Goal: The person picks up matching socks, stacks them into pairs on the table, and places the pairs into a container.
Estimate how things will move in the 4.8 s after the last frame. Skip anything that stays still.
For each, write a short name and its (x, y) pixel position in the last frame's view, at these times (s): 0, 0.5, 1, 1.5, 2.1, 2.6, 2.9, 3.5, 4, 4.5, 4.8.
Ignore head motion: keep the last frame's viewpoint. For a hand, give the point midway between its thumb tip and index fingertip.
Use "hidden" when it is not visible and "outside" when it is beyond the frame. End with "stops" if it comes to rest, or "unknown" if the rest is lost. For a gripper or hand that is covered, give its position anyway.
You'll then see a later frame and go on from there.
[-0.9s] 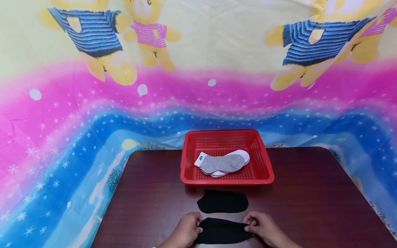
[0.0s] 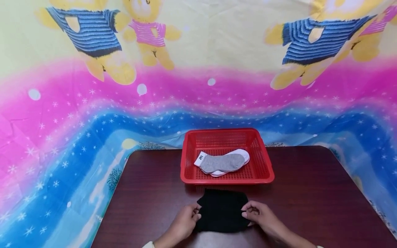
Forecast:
black ankle sock: (221, 218) (219, 204) (222, 202) (223, 201) (223, 202) (222, 202) (220, 206) (220, 190) (219, 166) (220, 161) (221, 161)
black ankle sock: (223, 198) hidden hidden hidden hidden (222, 205) (221, 209) (220, 194) (219, 169) hidden hidden
left hand: (204, 214) (201, 197) (204, 197) (204, 200) (204, 201) (204, 200) (204, 203) (201, 186) (200, 163) (203, 159) (204, 159)
right hand: (244, 213) (241, 197) (242, 193) (244, 195) (243, 200) (243, 200) (242, 206) (244, 184) (244, 159) (241, 153) (242, 153)

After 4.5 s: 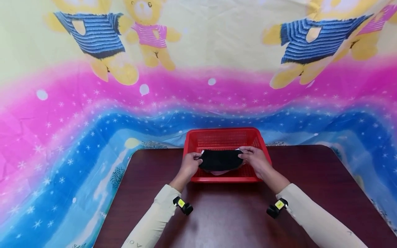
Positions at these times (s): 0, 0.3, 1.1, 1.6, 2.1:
left hand: (204, 158) (205, 158) (205, 163) (203, 172) (197, 171)
right hand: (242, 151) (243, 152) (245, 155) (249, 159) (254, 159)

